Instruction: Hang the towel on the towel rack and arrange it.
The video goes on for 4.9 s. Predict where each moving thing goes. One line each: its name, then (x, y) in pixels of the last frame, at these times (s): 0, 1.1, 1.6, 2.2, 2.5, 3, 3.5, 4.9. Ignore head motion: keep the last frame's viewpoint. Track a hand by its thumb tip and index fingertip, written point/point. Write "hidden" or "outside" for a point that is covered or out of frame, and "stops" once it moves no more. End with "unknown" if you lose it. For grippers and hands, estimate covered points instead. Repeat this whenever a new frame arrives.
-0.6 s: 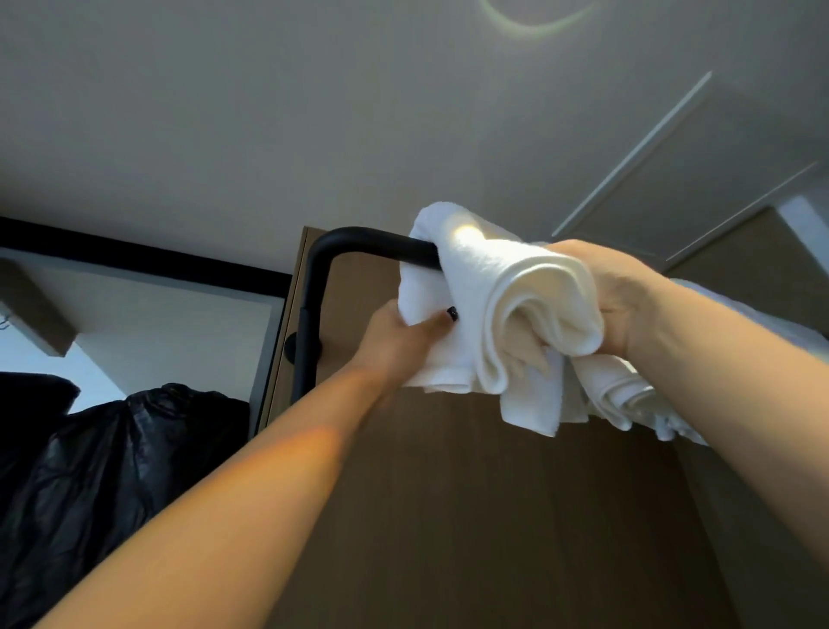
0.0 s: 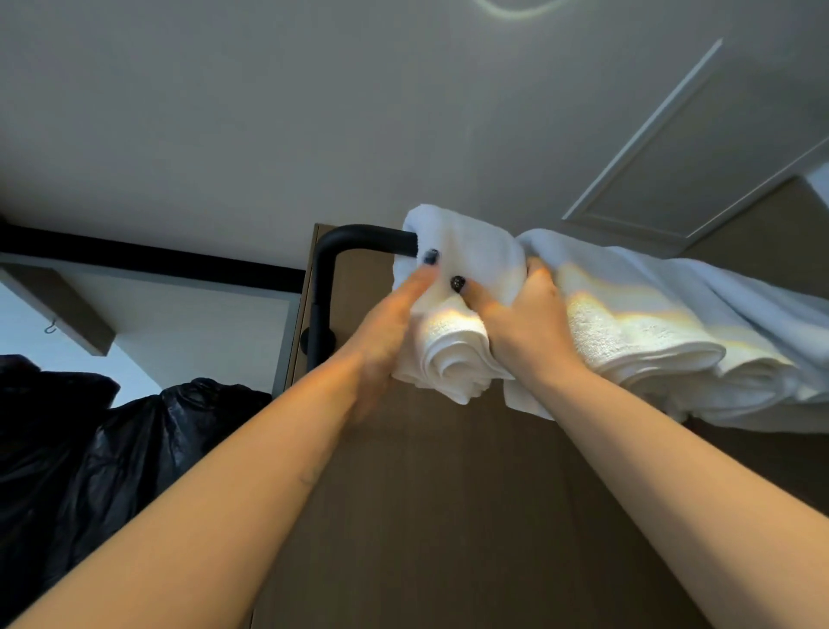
white folded towel: (456, 298) (469, 312) (465, 316) (455, 298) (458, 298) (455, 291) (431, 291) (458, 282)
white folded towel: (615, 311) (615, 311) (615, 311) (615, 311) (615, 311) (587, 325) (542, 314) (612, 296)
white folded towel: (725, 337) (725, 337) (725, 337) (725, 337) (725, 337) (725, 337) (725, 337) (716, 322)
left hand: (447, 262)/(468, 299) (466, 348)/(460, 315) (465, 348)/(447, 316) (500, 354)/(469, 348) (504, 339)/(457, 341) (451, 323)/(431, 330) (426, 323)/(395, 335) (613, 355)/(633, 255)
right hand: (458, 276)/(509, 252) (406, 196)/(429, 239) (422, 200)/(454, 241) (486, 262)/(480, 228) (503, 287)/(496, 238) (545, 304)/(597, 254) (492, 309)/(544, 240) (713, 320)/(711, 303)

